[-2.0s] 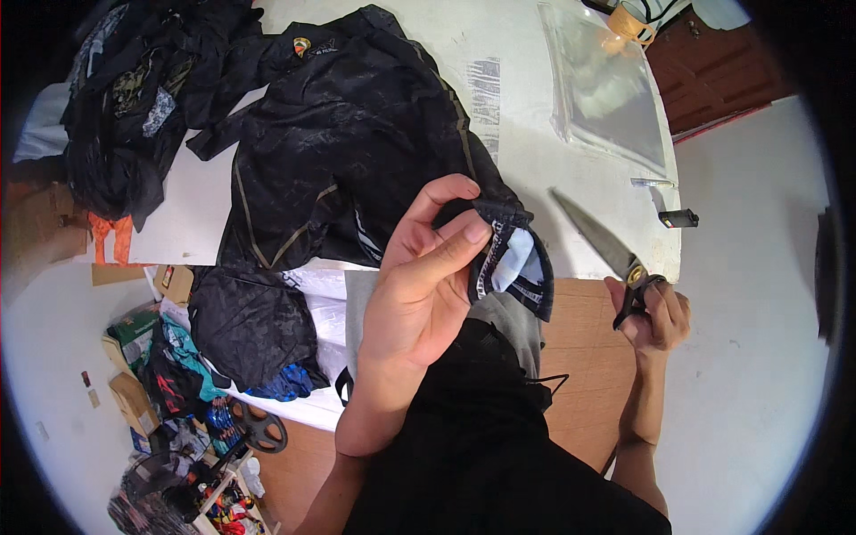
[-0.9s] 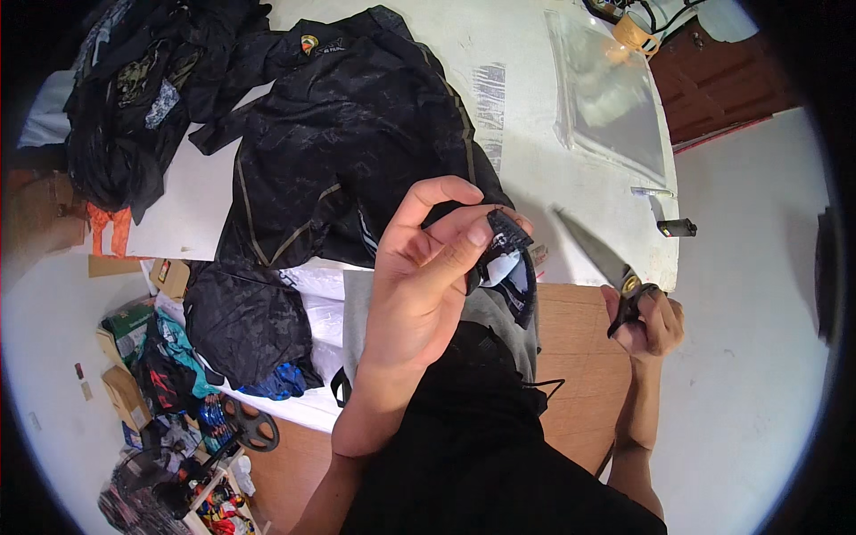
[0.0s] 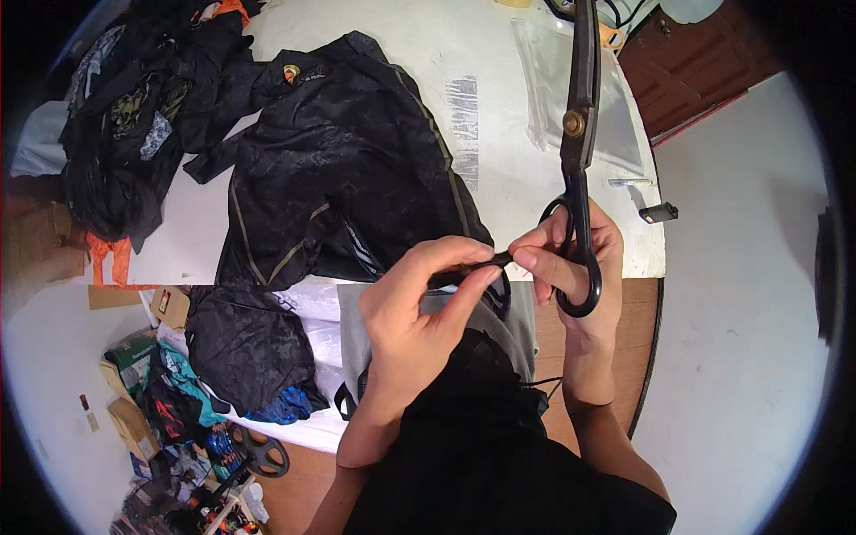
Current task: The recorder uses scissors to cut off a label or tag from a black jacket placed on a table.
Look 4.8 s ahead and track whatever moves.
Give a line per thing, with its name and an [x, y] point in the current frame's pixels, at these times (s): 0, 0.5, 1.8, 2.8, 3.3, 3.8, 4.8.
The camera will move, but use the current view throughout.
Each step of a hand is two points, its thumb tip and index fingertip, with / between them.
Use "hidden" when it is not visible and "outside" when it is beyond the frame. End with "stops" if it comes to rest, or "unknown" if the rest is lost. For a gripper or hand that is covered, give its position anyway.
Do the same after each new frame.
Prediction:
large black-handled tailor's scissors: [574, 136] [590, 140] [517, 191] [494, 326] [501, 321] [529, 259] [497, 227]
black jacket with light blue lining: [345, 174] [347, 177] [339, 180] [322, 168] [328, 166] [329, 167] [328, 177]
left hand: [490, 273]/[475, 248] [448, 291]/[473, 258] [438, 277]/[438, 268] [373, 252]/[389, 260] [373, 251]/[386, 258] [456, 275]/[375, 194] [418, 236]/[421, 218]
right hand: [519, 252]/[557, 239] [528, 248]/[567, 236] [480, 305]/[511, 291] [543, 407]/[535, 375] [531, 395]/[540, 381] [548, 355]/[543, 338] [503, 318]/[519, 319]

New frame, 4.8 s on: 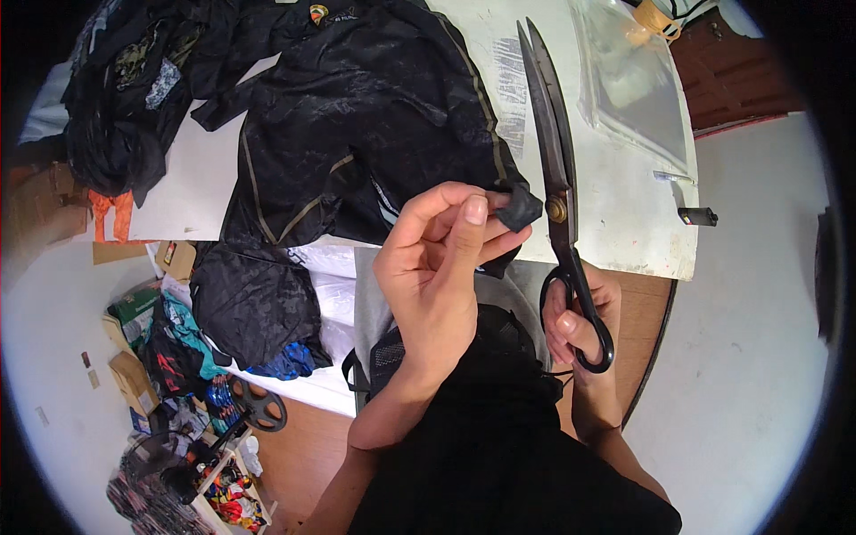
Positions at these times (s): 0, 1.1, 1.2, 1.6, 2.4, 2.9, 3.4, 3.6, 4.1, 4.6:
large black-handled tailor's scissors: [556, 207] [552, 311] [555, 311] [560, 303] [609, 236] [674, 160] [634, 129] [641, 139] [593, 223] [627, 181]
black jacket with light blue lining: [366, 123] [357, 137] [359, 139] [359, 140] [362, 143] [365, 131] [368, 139] [376, 134] [386, 137] [397, 145]
left hand: [475, 209]/[479, 187] [459, 204]/[467, 162] [462, 202]/[469, 160] [458, 198]/[481, 159] [467, 199]/[476, 167] [525, 243]/[521, 222] [528, 230]/[530, 212] [473, 220]/[469, 209] [504, 270]/[504, 266] [510, 290]/[513, 300]
right hand: [553, 313]/[564, 314] [587, 408]/[575, 367] [591, 406]/[576, 366] [593, 392]/[582, 359] [608, 340]/[595, 322] [527, 239]/[567, 233] [577, 200]/[591, 210] [593, 204]/[610, 218] [558, 286]/[584, 273] [564, 253]/[591, 256]

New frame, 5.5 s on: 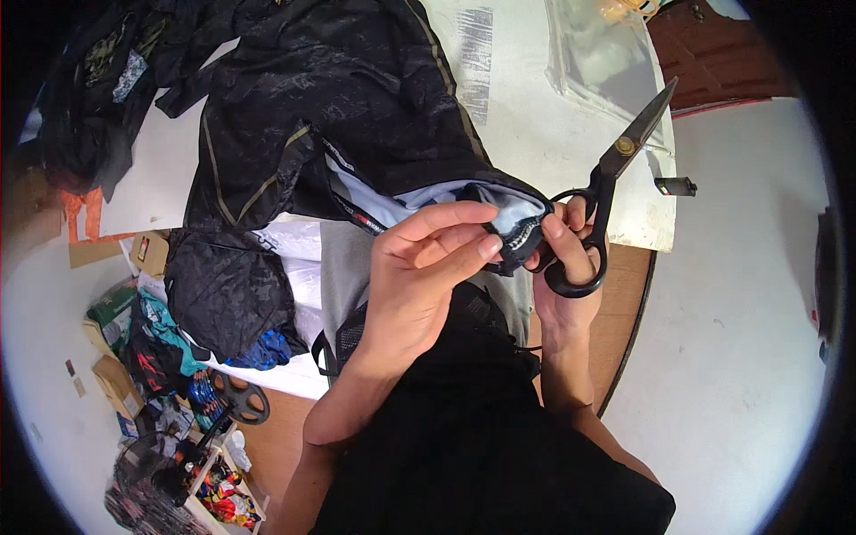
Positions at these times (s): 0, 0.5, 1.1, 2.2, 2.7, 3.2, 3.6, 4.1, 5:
large black-handled tailor's scissors: [619, 155] [620, 160] [621, 158] [623, 153] [632, 169] [556, 323] [572, 296] [593, 246] [626, 207]
black jacket with light blue lining: [334, 114] [335, 112] [329, 114] [329, 118] [325, 124] [309, 124] [300, 112] [243, 76] [235, 57]
left hand: [486, 249]/[486, 208] [491, 271]/[485, 198] [485, 260]/[485, 214] [487, 251]/[488, 232] [497, 241]/[457, 145] [493, 193]/[363, 83] [499, 172]/[369, 56] [501, 89]/outside [468, 82]/outside
right hand: [546, 221]/[572, 229] [555, 226]/[571, 230] [560, 225]/[575, 229] [566, 213]/[580, 224] [605, 241]/[594, 256] [610, 407]/[570, 389] [618, 383]/[578, 365] [633, 359]/[606, 330] [637, 340]/[617, 317]

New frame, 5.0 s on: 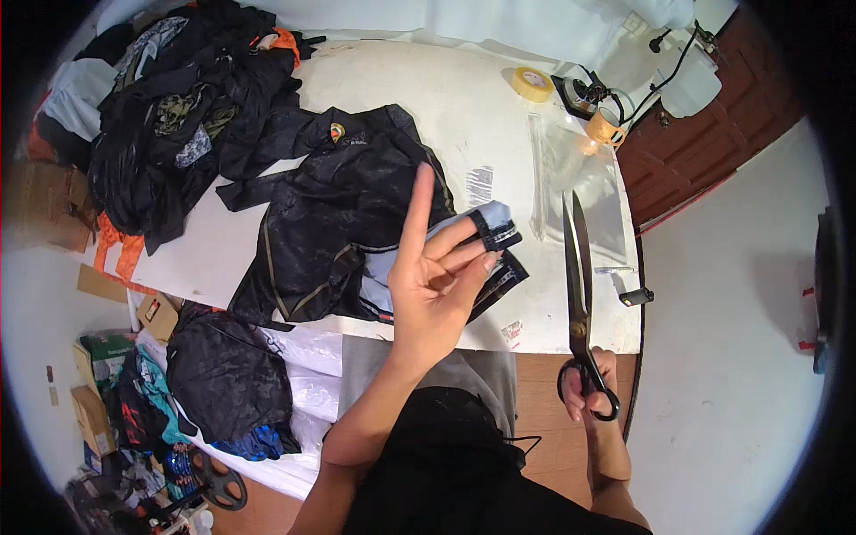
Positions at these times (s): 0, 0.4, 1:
large black-handled tailor's scissors: [578, 321] [499, 254] [463, 260]
left hand: [484, 258]/[414, 174] [420, 292]/[418, 273] [419, 295]/[416, 278]
right hand: [591, 401]/[580, 395] [479, 294]/[489, 305] [458, 300]/[473, 308]

